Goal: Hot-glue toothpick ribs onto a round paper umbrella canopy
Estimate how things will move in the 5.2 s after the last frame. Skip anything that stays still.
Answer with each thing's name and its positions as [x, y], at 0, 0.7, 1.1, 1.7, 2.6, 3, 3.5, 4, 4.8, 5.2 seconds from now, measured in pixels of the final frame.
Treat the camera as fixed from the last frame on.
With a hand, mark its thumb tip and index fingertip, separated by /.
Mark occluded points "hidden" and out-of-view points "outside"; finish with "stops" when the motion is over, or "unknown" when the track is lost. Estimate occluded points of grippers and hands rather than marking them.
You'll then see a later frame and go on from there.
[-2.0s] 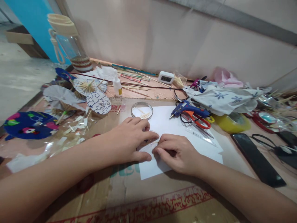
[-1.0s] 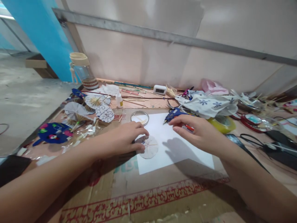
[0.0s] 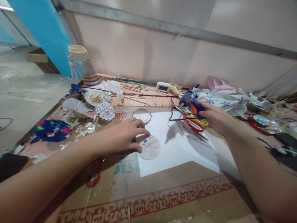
blue hot glue gun: [189, 100] [181, 131] [177, 138] [174, 140] [174, 140] [173, 142] stops
left hand: [142, 151]/[149, 137] [142, 144]/[149, 140] [146, 147]/[151, 139] [144, 154]/[154, 141] [144, 143]/[154, 140] stops
right hand: [194, 112]/[187, 106] [176, 144]/[175, 142] [172, 147]/[172, 143] [169, 148]/[170, 143] [169, 146]/[170, 144] [168, 148]/[175, 149] [167, 149]/[174, 150] [167, 149]/[175, 150] [169, 150]/[170, 148] [169, 150]/[172, 149]

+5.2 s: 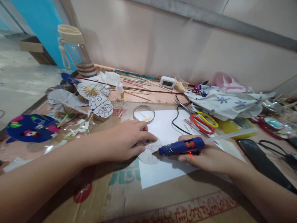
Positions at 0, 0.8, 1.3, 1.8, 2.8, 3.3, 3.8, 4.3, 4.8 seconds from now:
blue hot glue gun: [182, 147] [181, 150] [182, 150] [184, 151] [189, 154] [199, 119] [185, 110] [189, 110] [189, 110]
right hand: [176, 156]/[178, 153] [176, 160]/[177, 156] [177, 161]/[177, 156] [177, 161]/[176, 156] [186, 166]/[192, 161] [201, 103]/[204, 127] [185, 101]/[187, 96] [147, 117]/[145, 117] [146, 116]/[143, 117]

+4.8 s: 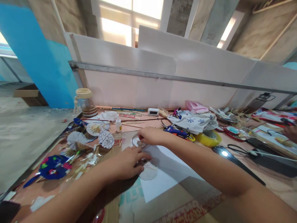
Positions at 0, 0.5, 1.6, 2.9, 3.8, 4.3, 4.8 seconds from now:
short toothpick rib: hidden [148, 143] [153, 168] [153, 174] stops
left hand: [142, 168]/[151, 160] [143, 168]/[151, 161] [146, 168]/[151, 163] [145, 167]/[151, 162] [146, 167]/[153, 161] [147, 166]/[152, 160] [149, 176]/[153, 167]
right hand: [143, 141]/[140, 143] [149, 145]/[145, 145] [153, 165]/[153, 170] [150, 169]/[148, 174] [155, 172]/[154, 178] [155, 168]/[155, 173] [155, 171]/[152, 175]

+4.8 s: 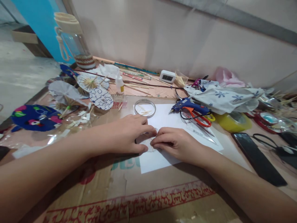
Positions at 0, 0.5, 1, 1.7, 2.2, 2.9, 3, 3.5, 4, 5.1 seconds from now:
round paper umbrella canopy: [148, 141] [148, 141] [148, 141] [148, 141] [148, 141] [148, 141] [148, 141] [148, 141] [148, 141] [152, 134]
left hand: [146, 148]/[153, 139] [146, 148]/[154, 138] [144, 148]/[152, 138] [143, 148]/[154, 135] [142, 148]/[155, 134] [136, 143]/[153, 131] [136, 143]/[153, 128] [133, 141]/[151, 132] [140, 146]/[151, 132] [143, 136]/[148, 127]
right hand: [154, 144]/[151, 148] [154, 144]/[150, 148] [158, 146]/[154, 152] [156, 146]/[149, 149] [158, 139]/[154, 147] [162, 135]/[164, 145] [163, 133]/[163, 142] [161, 126]/[158, 135] [162, 125]/[158, 134] [170, 126]/[167, 134]

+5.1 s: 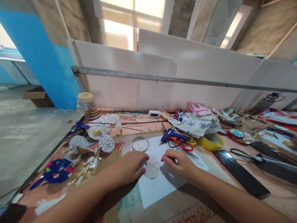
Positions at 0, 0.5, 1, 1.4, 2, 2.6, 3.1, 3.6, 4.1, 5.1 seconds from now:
right hand: [163, 158]/[162, 164] [162, 159]/[161, 165] [161, 185]/[155, 182] [157, 198]/[151, 185] [157, 196]/[153, 188] [154, 200]/[150, 186] [159, 204]/[161, 205] [156, 180]/[156, 186] [150, 178]/[152, 183] outside

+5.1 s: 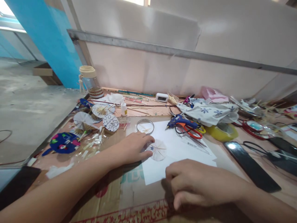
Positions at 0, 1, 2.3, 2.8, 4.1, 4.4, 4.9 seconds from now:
blue hot glue gun: [179, 120] [179, 120] [191, 128] [180, 144] [178, 146] stops
left hand: [151, 154]/[153, 144] [153, 153]/[155, 143] [149, 147]/[154, 143] [149, 152]/[155, 143] stops
right hand: [170, 206]/[177, 207] [177, 135]/[173, 133] [181, 137]/[180, 137] [175, 151]/[174, 150] [173, 153]/[174, 152] stops

